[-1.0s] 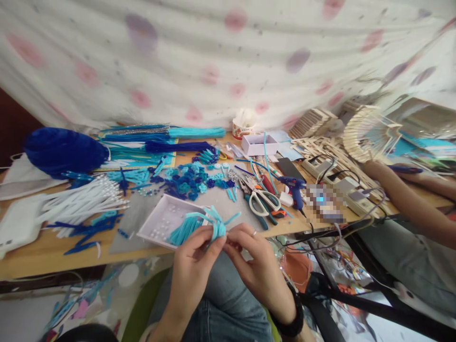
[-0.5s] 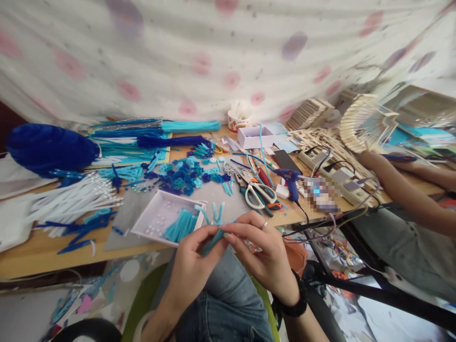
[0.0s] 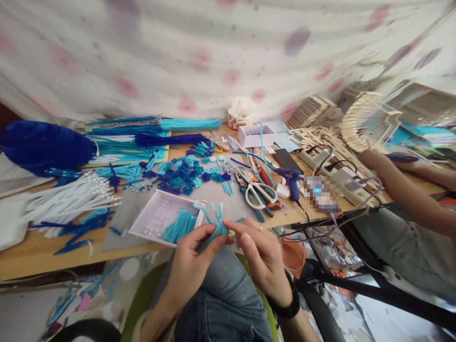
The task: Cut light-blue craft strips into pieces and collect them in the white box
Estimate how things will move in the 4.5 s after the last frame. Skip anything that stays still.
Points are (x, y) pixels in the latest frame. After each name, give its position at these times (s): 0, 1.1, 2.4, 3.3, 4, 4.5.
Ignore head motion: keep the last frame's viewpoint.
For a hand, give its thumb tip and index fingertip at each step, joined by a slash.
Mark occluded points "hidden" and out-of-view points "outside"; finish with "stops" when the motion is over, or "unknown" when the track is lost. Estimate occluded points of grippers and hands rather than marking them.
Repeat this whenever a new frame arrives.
bunch of light-blue craft strips: (219, 227) (215, 233) (215, 237) (209, 228) (184, 222) (186, 207)
left hand: (226, 235)/(226, 236) (217, 240)/(222, 244) (217, 240)/(220, 259) (213, 233)/(218, 239) (187, 227)/(193, 236) (187, 212)/(191, 224)
right hand: (242, 235)/(222, 223) (232, 246)/(221, 226) (225, 237)/(209, 229) (231, 238)/(219, 219) (257, 193)/(261, 185) unknown

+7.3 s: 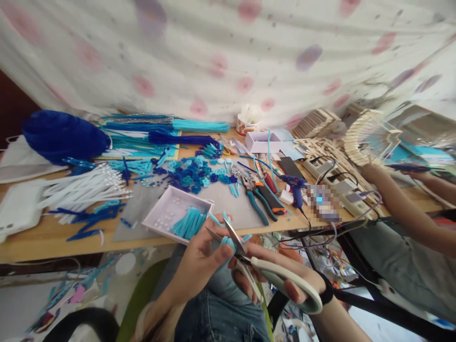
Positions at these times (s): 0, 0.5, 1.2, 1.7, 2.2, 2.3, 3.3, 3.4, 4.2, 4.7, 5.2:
white-handled scissors: (255, 265) (260, 258) (257, 260) (255, 261) (253, 260) (252, 260) (254, 264) (256, 268) (265, 235) (277, 232) (280, 228)
bunch of light-blue craft strips: (227, 241) (232, 245) (222, 238) (222, 237) (223, 234) (223, 233) (220, 228) (218, 225) (238, 231) (248, 226) (255, 221)
short light-blue strip pieces: hidden hidden hidden hidden hidden hidden hidden hidden (239, 221) (243, 218) (199, 204)
left hand: (232, 246)/(235, 241) (246, 258)/(249, 235) (230, 248)/(234, 238) (228, 246)/(231, 233) (225, 244)/(232, 224) (224, 243)/(231, 221) (221, 234)/(230, 231) (216, 228)/(227, 233) (242, 218)/(242, 235) (245, 215)/(251, 216) (193, 205)/(188, 202)
right hand: (306, 306)/(238, 267) (302, 277)/(238, 251) unknown

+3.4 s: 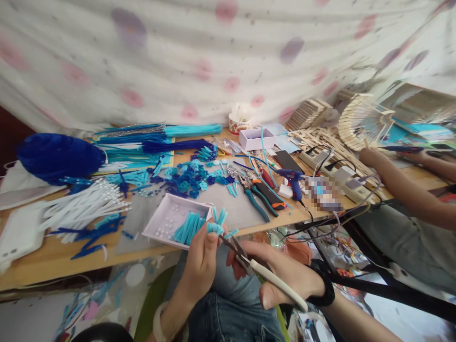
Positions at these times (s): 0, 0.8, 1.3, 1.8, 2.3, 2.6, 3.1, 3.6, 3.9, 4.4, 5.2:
white-handled scissors: (255, 267) (264, 232) (276, 228) (279, 224) (280, 224) (281, 224) (278, 224) (276, 227) (274, 229) (270, 231) (281, 237)
bunch of light-blue craft strips: (216, 227) (236, 231) (246, 225) (253, 219) (254, 221) (254, 222) (251, 221) (252, 229) (250, 234) (246, 237) (244, 239)
short light-blue strip pieces: hidden (231, 222) (237, 218) (194, 208) (203, 218) (202, 224) (202, 224) hidden hidden hidden hidden
left hand: (213, 231)/(227, 234) (237, 218)/(241, 235) (242, 215)/(249, 215) (190, 210)/(186, 208) (197, 226)/(192, 227) (191, 231)/(190, 235) (189, 218)/(202, 215) (240, 233)/(252, 224) (240, 231)/(244, 229) (236, 238)/(240, 246) (246, 242)/(252, 249)
right hand: (263, 319)/(234, 272) (239, 238)/(240, 219) (253, 226)/(255, 219) (258, 221)/(260, 218) (258, 223)/(261, 218) (259, 222)/(262, 219) (257, 223)/(261, 222) (254, 227)/(262, 230) (253, 230)/(254, 223) (254, 225)/(249, 225) (254, 240)/(260, 227)

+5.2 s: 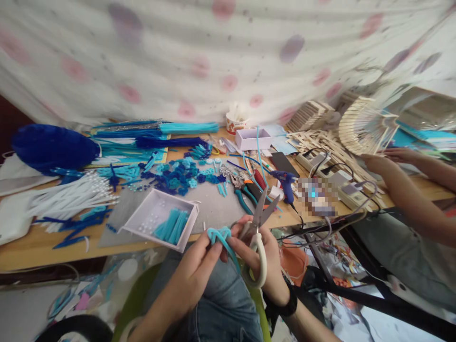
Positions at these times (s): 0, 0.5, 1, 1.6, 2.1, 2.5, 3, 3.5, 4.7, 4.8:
white-handled scissors: (256, 237) (253, 247) (244, 248) (248, 249) (248, 254) (250, 256) (251, 256) (252, 253) (260, 240) (261, 257)
bunch of light-blue craft strips: (220, 237) (214, 248) (214, 239) (214, 241) (216, 248) (221, 264) (223, 257) (222, 255) (209, 245) (206, 243)
left hand: (223, 241)/(229, 249) (221, 249)/(225, 258) (218, 246)/(223, 245) (224, 246)/(234, 242) (227, 253)/(238, 258) (239, 269)/(243, 299) (224, 252)/(232, 276) (217, 249)/(222, 265) (217, 249)/(219, 257) (213, 249)/(215, 252)
right hand: (228, 239)/(238, 226) (226, 248)/(234, 237) (219, 249)/(227, 234) (225, 244)/(231, 236) (224, 250)/(229, 237) (222, 260)/(227, 245) (225, 254)/(230, 241) (226, 249)/(231, 239) (246, 250)/(239, 240) (265, 276)/(238, 267)

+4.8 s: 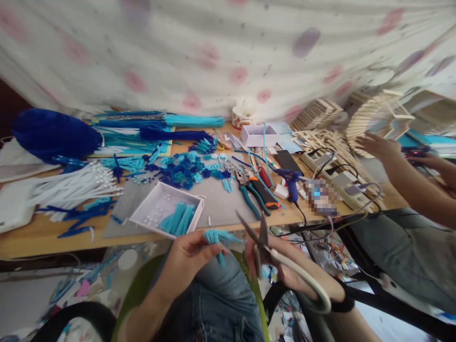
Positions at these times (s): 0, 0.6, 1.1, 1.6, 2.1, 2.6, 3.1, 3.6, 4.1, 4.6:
white-handled scissors: (274, 255) (276, 285) (269, 279) (265, 271) (266, 269) (270, 275) stops
bunch of light-blue craft strips: (215, 238) (226, 244) (234, 258) (233, 253) (233, 254) (238, 253) (240, 259) (241, 270) (236, 263) (236, 260)
left hand: (223, 244)/(224, 248) (232, 254)/(229, 257) (238, 266)/(241, 269) (224, 258)/(229, 232) (232, 261)/(246, 243) (236, 251)/(246, 246) (250, 265)/(244, 236) (253, 268)/(244, 261) (247, 265)/(245, 260) (248, 263)/(241, 252)
right hand: (281, 273)/(249, 263) (296, 324)/(258, 308) (289, 308)/(248, 297) (286, 297)/(252, 292) (281, 296)/(247, 284) (290, 299)/(253, 292) (299, 310)/(262, 302) (299, 310)/(258, 304) (296, 315)/(256, 296) (296, 310)/(254, 295)

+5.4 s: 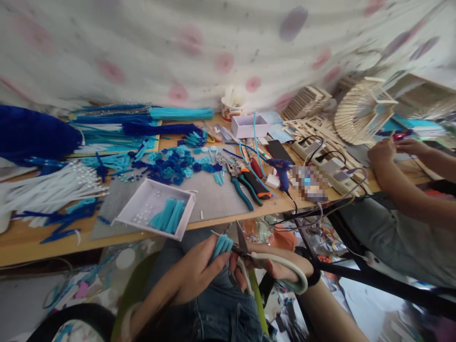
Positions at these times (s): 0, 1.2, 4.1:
left hand: (227, 251)/(227, 261) (228, 252)/(225, 247) (240, 256)/(235, 245)
right hand: (268, 268)/(232, 270) (271, 265)/(232, 283) (271, 288)/(224, 262)

